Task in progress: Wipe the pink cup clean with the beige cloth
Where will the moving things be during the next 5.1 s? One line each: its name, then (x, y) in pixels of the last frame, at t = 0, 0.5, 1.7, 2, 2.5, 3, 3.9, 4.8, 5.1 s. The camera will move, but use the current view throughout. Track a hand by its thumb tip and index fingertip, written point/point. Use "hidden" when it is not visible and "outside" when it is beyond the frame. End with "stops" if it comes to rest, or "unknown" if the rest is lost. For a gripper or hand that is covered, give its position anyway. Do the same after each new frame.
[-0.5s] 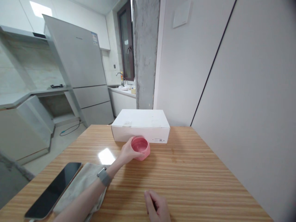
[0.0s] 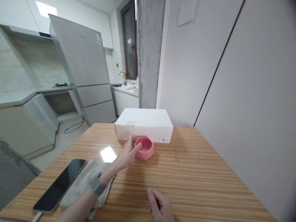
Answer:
pink faceted cup: (144, 148) (144, 148) (144, 148) (144, 147) (144, 160) (142, 164) (138, 170) (141, 163) (140, 166)
beige cloth: (89, 185) (89, 185) (166, 188) (175, 147) (153, 157) (149, 164) (147, 168) (151, 162) (150, 162)
left hand: (140, 144)/(134, 134) (85, 211)/(103, 192) (146, 163)/(137, 140) (148, 157)/(144, 139) (142, 142)/(149, 145) unknown
right hand: (149, 189)/(152, 207) (147, 191)/(150, 207) (173, 175)/(166, 172) (177, 146)/(176, 142) (155, 173)/(149, 160) (152, 183)/(142, 166) (147, 184)/(136, 170) (150, 178)/(142, 163) (149, 177)/(140, 165)

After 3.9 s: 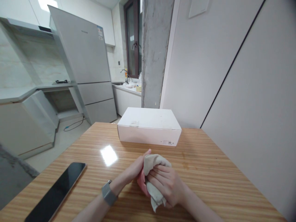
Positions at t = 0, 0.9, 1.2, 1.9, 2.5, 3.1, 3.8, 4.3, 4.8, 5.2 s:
pink faceted cup: (144, 179) (148, 171) (147, 174) (147, 171) (149, 164) (146, 173) (145, 175) (151, 176) (152, 171) (152, 179)
beige cloth: (156, 179) (162, 172) (159, 172) (159, 175) (161, 164) (157, 174) (158, 177) (165, 174) (166, 175) (165, 183)
left hand: (152, 150)/(158, 165) (150, 148)/(161, 156) (154, 151)/(162, 157) (149, 149)/(160, 155) (150, 151)/(158, 154) (151, 150)/(159, 159) (148, 150)/(157, 160) (152, 154)/(160, 157) (151, 152)/(161, 160) (155, 158)/(161, 162)
right hand: (155, 196)/(142, 179) (160, 190)/(149, 171) (158, 188)/(147, 173) (157, 192)/(147, 174) (159, 179)/(150, 164) (156, 191)/(146, 174) (158, 194)/(147, 176) (167, 192)/(153, 173) (166, 191)/(155, 175) (168, 200)/(154, 184)

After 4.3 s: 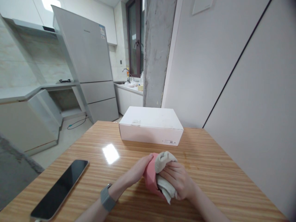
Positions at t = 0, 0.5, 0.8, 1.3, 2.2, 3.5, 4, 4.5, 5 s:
pink faceted cup: (152, 175) (153, 170) (153, 178) (153, 164) (152, 161) (149, 165) (155, 160) (144, 174) (151, 163)
beige cloth: (166, 173) (166, 175) (166, 182) (166, 168) (165, 161) (162, 177) (168, 160) (156, 180) (163, 169)
left hand: (153, 153)/(161, 157) (151, 151)/(162, 159) (156, 157)/(162, 162) (150, 153)/(159, 157) (151, 154)/(161, 157) (147, 148)/(160, 156) (152, 152)/(165, 152) (149, 150)/(158, 161) (149, 150)/(158, 150)
right hand: (168, 191)/(154, 173) (167, 191)/(156, 175) (168, 199)/(155, 183) (164, 183)/(155, 168) (162, 177)/(154, 160) (159, 193)/(149, 176) (163, 179)/(156, 161) (155, 195)/(145, 178) (158, 182)/(151, 171)

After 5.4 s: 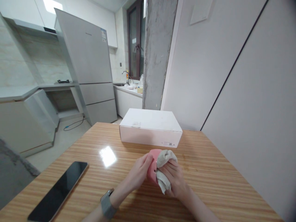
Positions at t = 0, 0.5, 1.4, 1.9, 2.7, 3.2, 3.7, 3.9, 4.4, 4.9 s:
pink faceted cup: (154, 166) (153, 166) (152, 165) (148, 170) (151, 161) (153, 160) (154, 158) (156, 158) (159, 160) (160, 160)
beige cloth: (165, 168) (165, 173) (164, 169) (160, 172) (169, 159) (167, 164) (167, 164) (169, 164) (174, 157) (173, 158)
left hand: (152, 154)/(159, 160) (148, 150)/(160, 157) (149, 152)/(159, 153) (152, 152)/(156, 159) (142, 147)/(153, 150) (144, 147)/(155, 150) (152, 155)/(148, 143) (150, 152)/(151, 144) (162, 172)/(155, 145) (157, 162)/(152, 144)
right hand: (161, 183)/(153, 172) (162, 187)/(153, 174) (162, 183)/(152, 170) (158, 186)/(149, 174) (170, 150)/(163, 151) (166, 151)/(157, 150) (166, 156)/(160, 152) (169, 153)/(163, 150) (171, 149)/(164, 148) (171, 151)/(165, 150)

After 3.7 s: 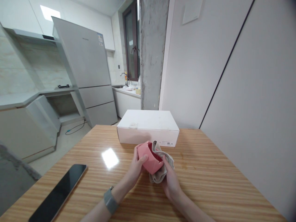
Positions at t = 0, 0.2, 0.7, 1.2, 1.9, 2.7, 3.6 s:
pink faceted cup: (150, 158) (153, 157) (156, 160) (157, 159) (153, 156) stops
beige cloth: (163, 163) (165, 163) (170, 156) (169, 157) (167, 156) (164, 154) hidden
left hand: (148, 154)/(145, 143) (147, 152)/(149, 144) (158, 171)/(151, 145) (153, 161)/(149, 144) (159, 168)/(147, 142) (158, 166)/(147, 144) (155, 168)/(146, 143)
right hand: (163, 155)/(157, 152) (165, 152)/(160, 149) (167, 148)/(161, 148) (168, 150)/(161, 150) (165, 152)/(161, 148) (163, 159)/(162, 152) unknown

